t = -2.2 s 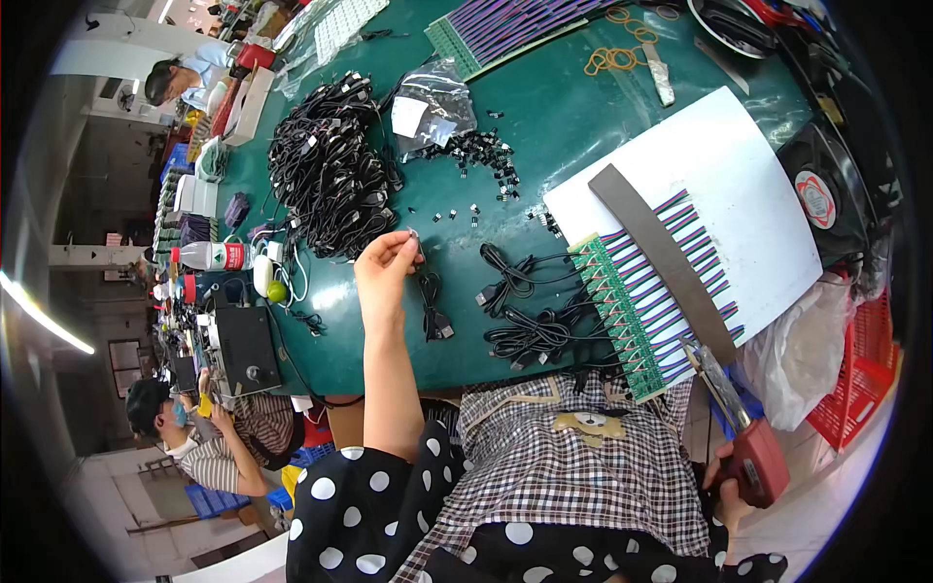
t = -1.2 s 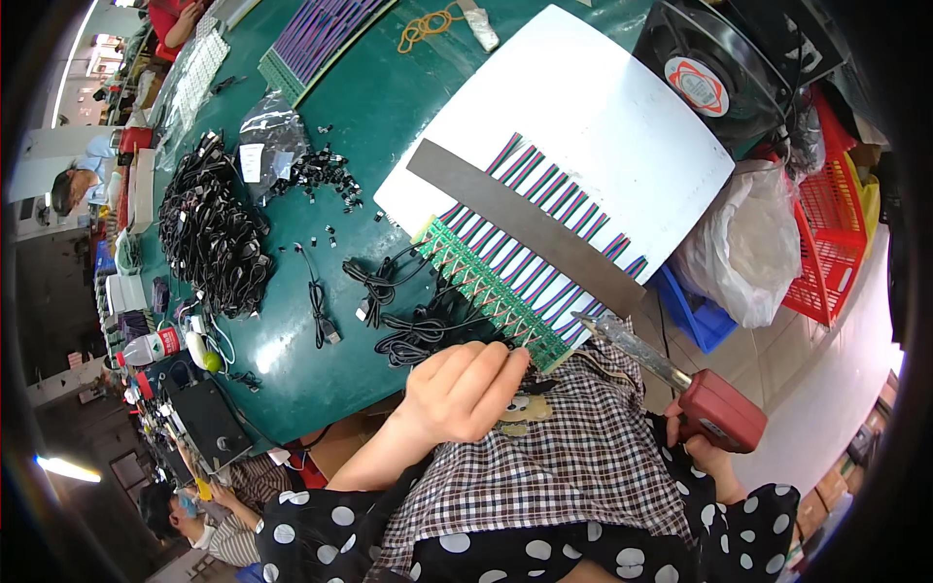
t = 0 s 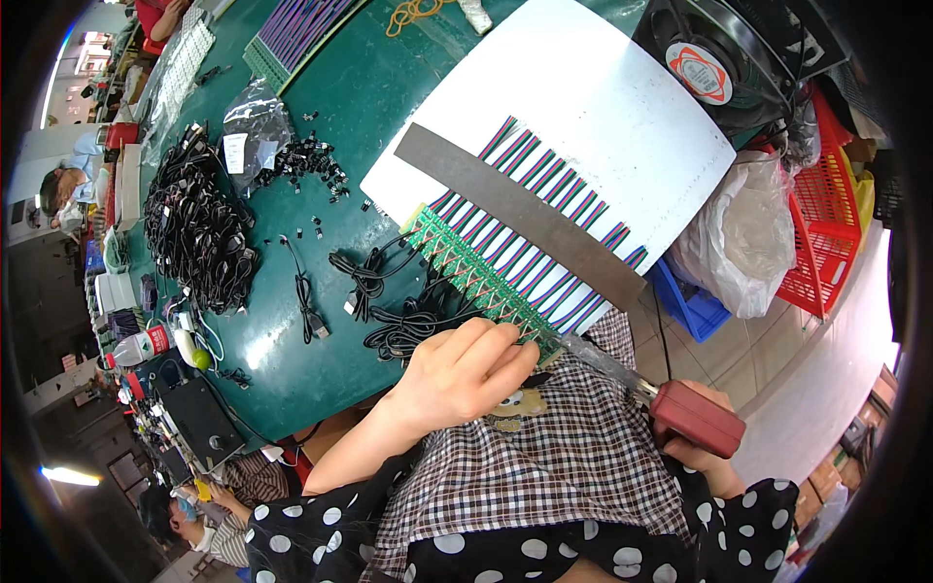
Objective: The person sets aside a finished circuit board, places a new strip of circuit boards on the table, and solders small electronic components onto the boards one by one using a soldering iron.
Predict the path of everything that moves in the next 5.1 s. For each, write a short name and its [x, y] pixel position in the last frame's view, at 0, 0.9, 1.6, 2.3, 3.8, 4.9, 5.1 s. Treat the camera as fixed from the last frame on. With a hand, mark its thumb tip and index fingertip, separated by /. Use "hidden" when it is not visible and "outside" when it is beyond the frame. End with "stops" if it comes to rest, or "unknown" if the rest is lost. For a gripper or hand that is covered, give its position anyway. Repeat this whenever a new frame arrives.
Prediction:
soldering gun with red handle: [674, 404] [682, 405] [689, 403] [718, 364] [639, 325] [670, 413] [675, 413]
bundled black USB cable: [308, 302] [308, 302] [308, 302] hidden [539, 407] hidden hidden
left hand: [509, 350]/[526, 346] [529, 353]/[527, 342] [528, 350]/[526, 343] [300, 251]/[291, 264] [573, 402]/[575, 395] [529, 351]/[527, 346] [529, 351]/[526, 345]
right hand: [649, 452]/[665, 394] [663, 455]/[670, 401] [660, 454]/[670, 401] [700, 425]/[691, 367] [597, 395]/[623, 314] [645, 459]/[666, 393] [646, 457]/[670, 392]

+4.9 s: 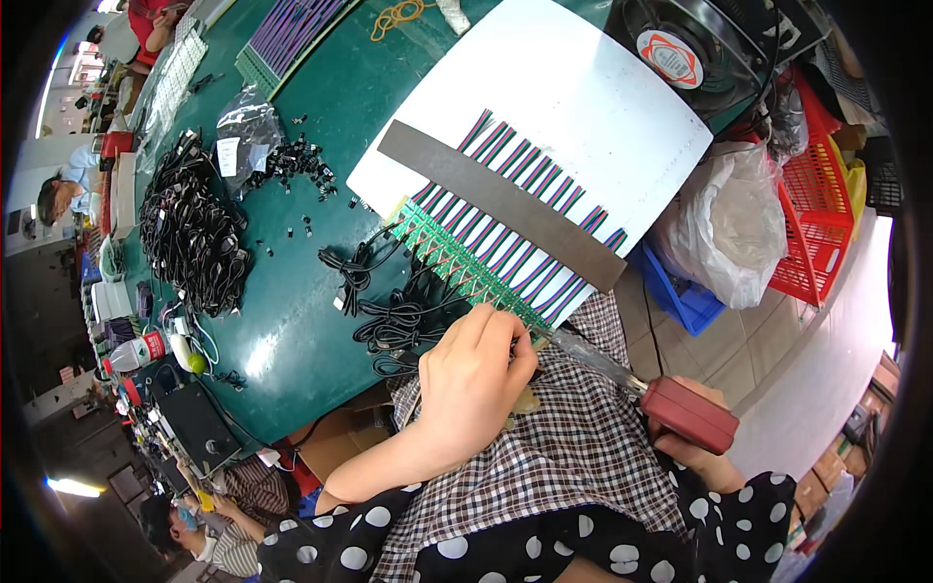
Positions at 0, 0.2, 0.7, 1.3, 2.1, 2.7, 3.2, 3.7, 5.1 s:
soldering gun with red handle: [663, 401] [669, 401] [677, 396] [675, 401] [698, 397] [653, 308] [613, 245] [632, 203] [650, 206]
green circuit board strip with ribbon wires and black cables: [491, 255] [491, 255] [491, 255] [491, 255] [491, 255] [491, 255] [497, 252] [324, 444] hidden
green circuit board strip with purple ribbon wires: [289, 35] [289, 35] [289, 35] [289, 35] [289, 35] [289, 35] [289, 35] [289, 35] [326, 0]
left hand: [516, 341]/[513, 334] [516, 340]/[512, 334] [515, 340]/[512, 334] [526, 347]/[524, 339] [525, 346]/[521, 340] [523, 353]/[524, 336] [447, 240]/[388, 181] [285, 468]/[270, 447] [291, 45]/[271, 57]
right hand: [640, 449]/[658, 381] [641, 447]/[663, 380] [653, 445]/[661, 387] [660, 448]/[661, 408] [664, 445]/[671, 386] [629, 333]/[672, 298] [596, 290]/[630, 243] [637, 235]/[661, 190] [646, 241]/[664, 199]

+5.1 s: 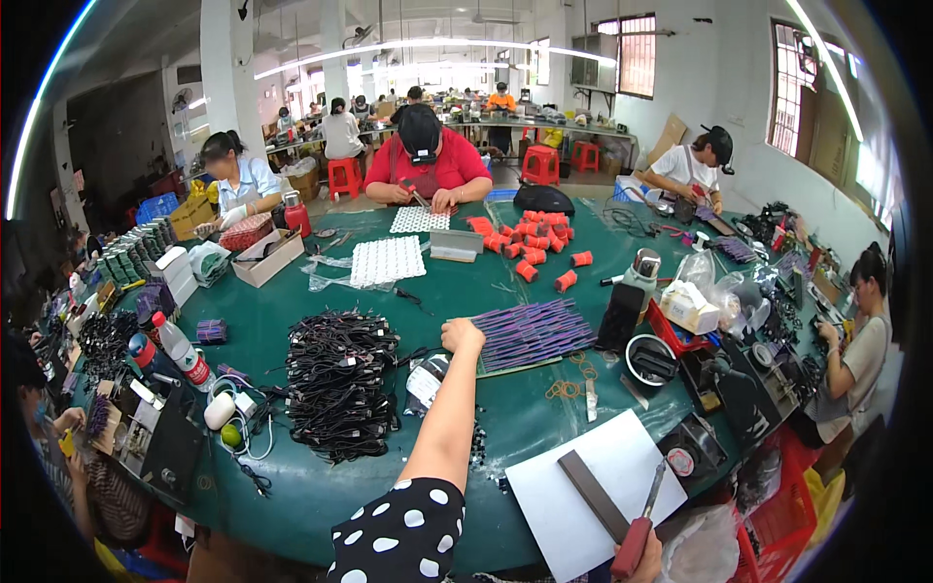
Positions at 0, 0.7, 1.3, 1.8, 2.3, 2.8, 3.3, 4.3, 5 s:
soldering gun with red handle: [639, 532] [637, 529] [657, 433] [644, 514] [659, 519] [661, 568] [629, 576] outside outside
green circuit board strip with purple ribbon wires: [522, 334] [514, 310] [556, 518] [560, 512] [567, 518] stops
long dark flat bar: [595, 496] [595, 496] [626, 454] [618, 480] [629, 484] stops
small black electronic component: hidden hidden hidden hidden hidden [501, 487] [480, 507] stops
left hand: [475, 335]/[456, 327] [453, 304]/[455, 305] [493, 527]/[500, 513] [507, 530]/[514, 522] [525, 536]/[533, 536] [493, 495]/[500, 484] [476, 499]/[479, 495] [479, 519]/[478, 501] [480, 520]/[477, 504]
right hand: [629, 551]/[648, 528] [625, 549]/[652, 523] [667, 472]/[674, 417] [636, 539]/[655, 511] [652, 542]/[669, 516] outside/[634, 576] outside/[603, 582] outside outside

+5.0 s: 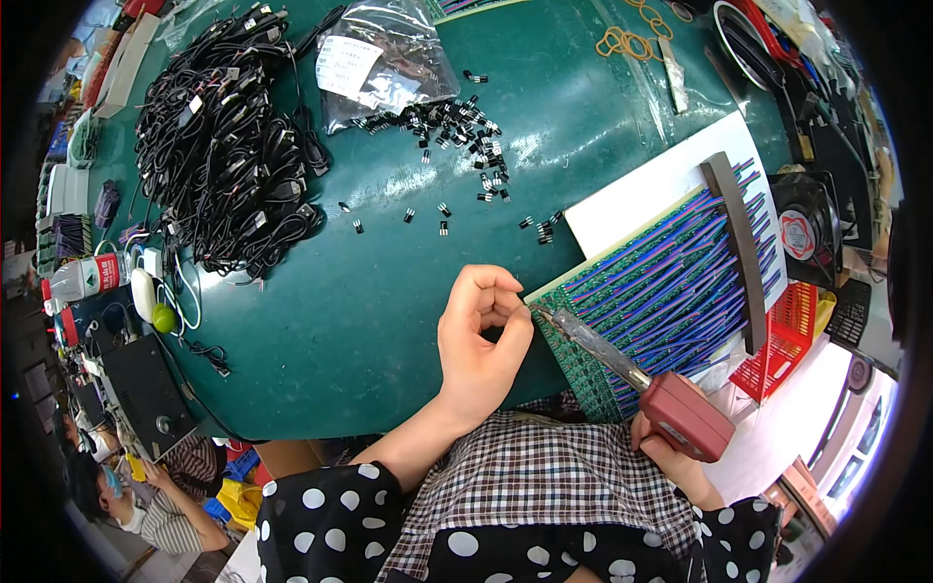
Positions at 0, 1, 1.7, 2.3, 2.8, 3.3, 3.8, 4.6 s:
soldering gun with red handle: [665, 399] [665, 397] [688, 397] [697, 393] [697, 394] [693, 400] [676, 402] [662, 403]
small black electronic component: [443, 229] [443, 229] [443, 229] [445, 227] [458, 257] [533, 329] [531, 322] [529, 321]
left hand: [521, 312]/[512, 285] [519, 312]/[507, 274] [523, 310]/[507, 280] [441, 224]/[429, 219] [448, 261]/[453, 253] [520, 330]/[521, 321] [529, 319]/[511, 290] [525, 319]/[508, 295]
right hand: [626, 454]/[654, 385] [628, 450]/[653, 385] [650, 456]/[656, 397] [664, 450]/[674, 384] [664, 452]/[673, 391] [663, 455]/[662, 400] [638, 455]/[643, 412] [629, 455]/[651, 393]

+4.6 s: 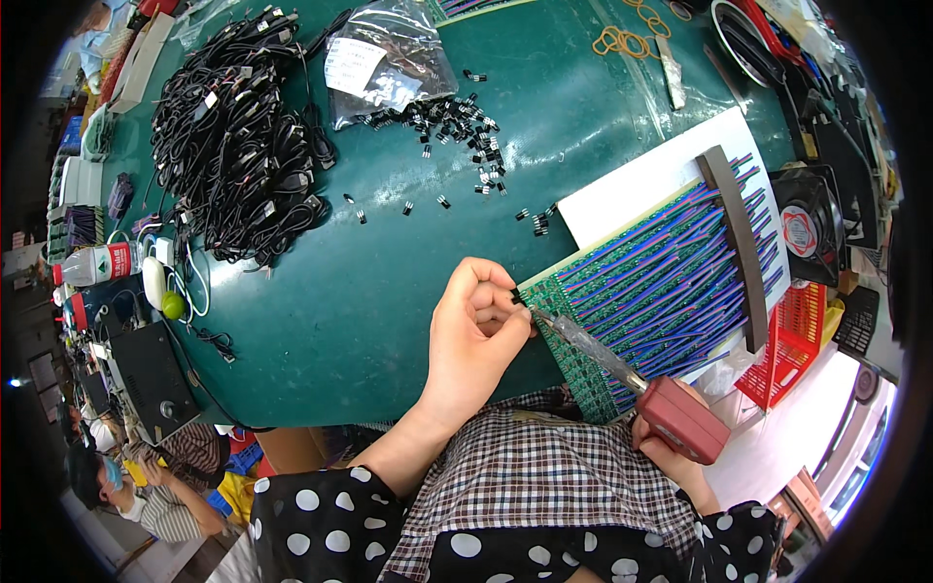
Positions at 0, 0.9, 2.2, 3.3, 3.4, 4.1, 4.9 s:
soldering gun with red handle: [662, 402] [694, 394] [666, 405] [689, 402] [689, 402] [686, 404] [669, 411]
small black electronic component: [443, 201] [441, 198] [533, 328] stops
small black electronic component: [407, 208] [407, 208] [407, 208] [408, 205] [417, 220] [542, 345] [540, 338]
left hand: [522, 310]/[505, 286] [438, 208]/[434, 191] [528, 323]/[520, 306] [410, 211]/[402, 208] [412, 213]/[408, 211] [532, 346]/[532, 333] [535, 338]/[531, 316]
right hand: [627, 455]/[651, 393] [664, 449]/[660, 393] [627, 452]/[650, 399] [661, 455]/[654, 406] [661, 454]/[655, 406] [654, 458]/[654, 411] [636, 463]/[658, 398]

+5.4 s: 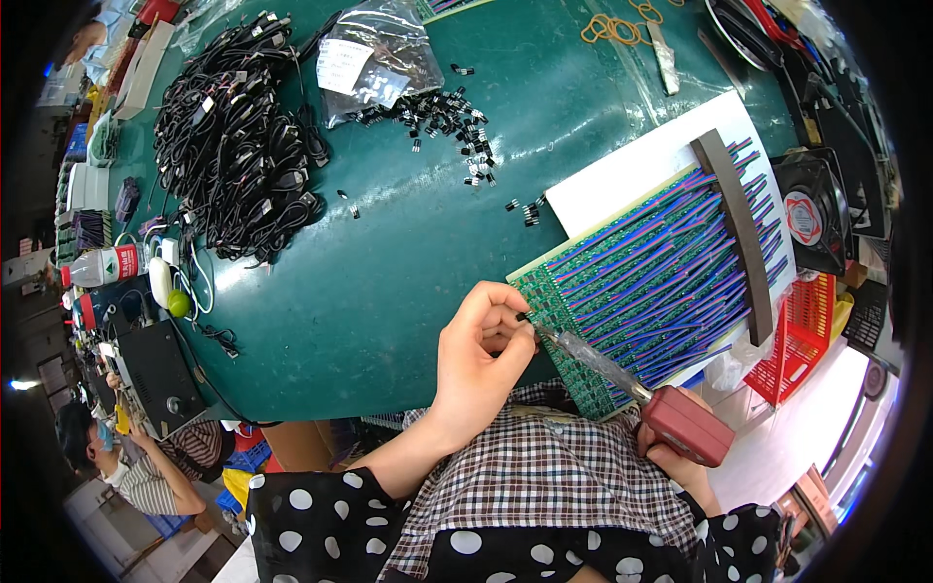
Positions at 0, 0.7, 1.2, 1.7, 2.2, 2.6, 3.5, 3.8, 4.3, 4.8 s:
soldering gun with red handle: [665, 410] [688, 398] [689, 406] [677, 413] [671, 411] [666, 411] [698, 404] [697, 406] [688, 414] [673, 418]
small black electronic component: [354, 211] [354, 210] [532, 353] [538, 344] stops
small black electronic component: [512, 204] [512, 204] [512, 204] [512, 204] [512, 204] [512, 204] [511, 205] [492, 253] [545, 355] [542, 354]
left hand: [529, 330]/[522, 308] [357, 221]/[342, 216] [519, 349]/[523, 335] [535, 345]/[528, 322] [535, 340]/[527, 321] [535, 338]/[524, 319] [503, 216]/[499, 204] [488, 248]/[487, 242] [543, 356]/[529, 338] [540, 351]/[527, 335]
right hand: [632, 461]/[656, 397] [650, 450]/[655, 412] [660, 460]/[652, 411] [647, 462]/[661, 403] [642, 463]/[662, 401] [634, 464]/[656, 402] [664, 458]/[675, 395] [669, 461]/[677, 389] [653, 463]/[655, 421] [645, 467]/[659, 411]

